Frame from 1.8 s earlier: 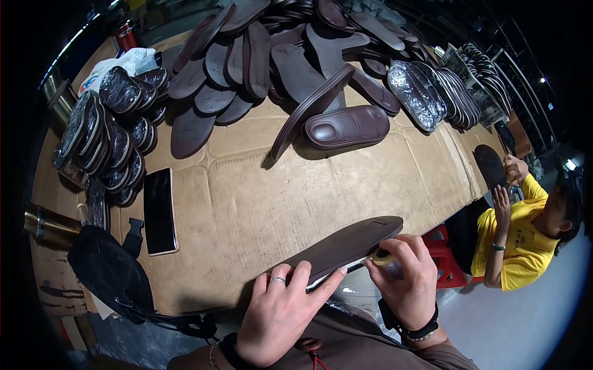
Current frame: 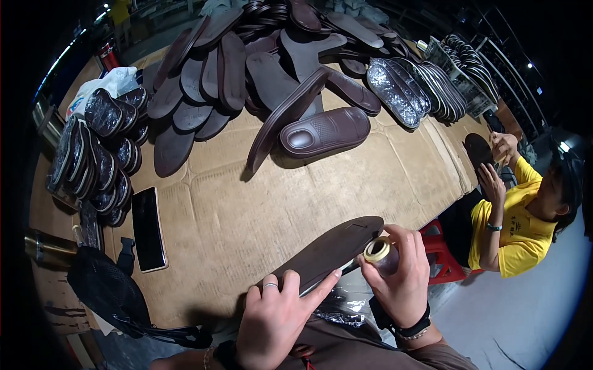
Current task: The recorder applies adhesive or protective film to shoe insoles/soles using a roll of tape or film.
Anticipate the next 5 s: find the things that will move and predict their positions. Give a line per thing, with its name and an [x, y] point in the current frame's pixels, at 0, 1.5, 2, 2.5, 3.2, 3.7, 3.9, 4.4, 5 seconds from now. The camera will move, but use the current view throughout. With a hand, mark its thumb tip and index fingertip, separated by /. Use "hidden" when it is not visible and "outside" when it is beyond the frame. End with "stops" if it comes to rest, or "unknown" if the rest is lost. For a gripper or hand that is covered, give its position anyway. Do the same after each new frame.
dark brown shoe sole: [318, 263] [320, 256] [302, 262] [304, 255] [308, 252] [310, 251] [311, 252] [310, 253] [306, 253]
roll of clear film with yellow tape edge: [384, 255] [387, 244] [365, 241] [362, 239] [379, 231] [380, 230] [376, 230] [376, 229] [369, 225]
left hand: [289, 297]/[335, 268] [296, 295]/[335, 263] [265, 291]/[313, 267] [297, 286]/[330, 249] [286, 281]/[330, 256] [288, 284]/[333, 257] [288, 284]/[334, 258] [287, 285]/[332, 258] [275, 287]/[324, 255]
right hand: [364, 259]/[386, 232] [370, 248]/[392, 221] [348, 246]/[364, 222] [344, 246]/[361, 214] [360, 243]/[379, 217] [363, 236]/[385, 214] [361, 238]/[379, 216] [357, 234]/[377, 215] [352, 229]/[359, 201]

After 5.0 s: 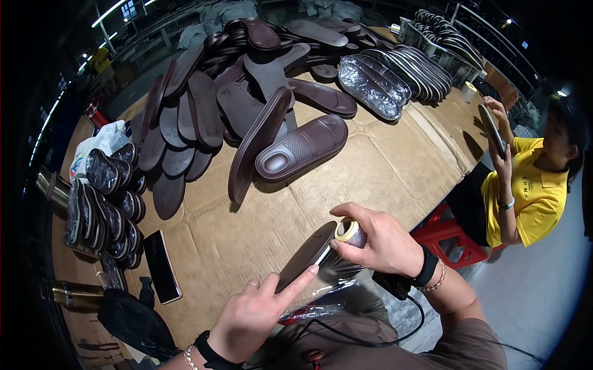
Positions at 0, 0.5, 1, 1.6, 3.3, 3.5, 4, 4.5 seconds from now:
dark brown shoe sole: [295, 270] [294, 275] [284, 286] [281, 285] [275, 275] [273, 268] stops
roll of clear film with yellow tape edge: [353, 235] [348, 237] [345, 237] [337, 242] [353, 259] [353, 254] [366, 227] [356, 228]
left hand: [272, 304]/[310, 271] [284, 334]/[303, 276] [313, 264]/[291, 226] [302, 270]/[309, 221] [301, 300]/[312, 214] [301, 292]/[310, 208] [299, 292]/[312, 213] [296, 298]/[311, 220]
right hand: [335, 241]/[339, 212] [332, 249]/[335, 226] [329, 248]/[332, 226] [321, 262]/[324, 212] [323, 283]/[334, 235] [323, 283]/[334, 224] [331, 247]/[363, 206] [324, 248]/[357, 208]

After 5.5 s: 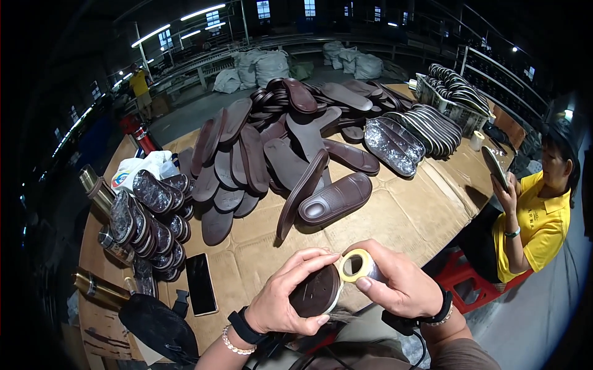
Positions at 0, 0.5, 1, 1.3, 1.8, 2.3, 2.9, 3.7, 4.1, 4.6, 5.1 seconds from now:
dark brown shoe sole: [309, 296] [311, 301] [312, 302] [313, 303] [304, 308] [292, 326] [282, 319] hidden hidden [276, 300] [273, 299]
roll of clear film with yellow tape edge: [365, 269] [372, 262] [368, 264] [366, 267] [364, 285] [343, 321] [328, 341] [331, 305] [330, 304] [327, 306] [318, 317]
right hand: [350, 288]/[350, 259] [351, 278]/[367, 249] [349, 276]/[367, 251] [347, 279]/[364, 254] [344, 301]/[358, 274] [325, 343]/[328, 308] [318, 358]/[312, 329] [315, 322]/[321, 293] [317, 318]/[321, 290] [316, 320]/[319, 292] [308, 336]/[306, 306]

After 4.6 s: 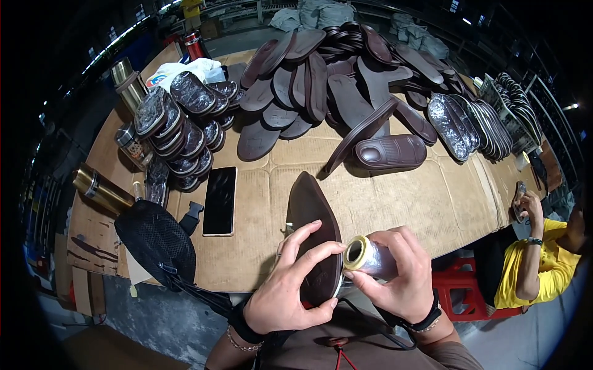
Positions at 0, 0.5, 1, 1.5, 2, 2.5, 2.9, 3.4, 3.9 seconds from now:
dark brown shoe sole: [315, 236] [308, 234] [306, 233] [309, 232] [309, 234] [310, 233] [311, 233] [311, 232] [303, 232]
roll of clear film with yellow tape edge: [371, 258] [354, 269] [362, 259] [360, 258] [363, 261] [376, 278] [369, 256] [363, 255] [345, 266]
left hand: [332, 301]/[341, 244] [328, 294]/[328, 259] [323, 297]/[329, 261] [327, 297]/[327, 256] [330, 298]/[328, 256] [333, 299]/[329, 251] [333, 299]/[328, 251] [332, 299]/[329, 252] [322, 292]/[316, 258]
right hand: [352, 271]/[369, 239] [336, 288]/[344, 252] [338, 274]/[357, 246] [335, 270]/[356, 243] [339, 271]/[361, 247] [350, 284]/[373, 260] [345, 265]/[366, 242] [341, 264]/[363, 241] [323, 287]/[336, 248]

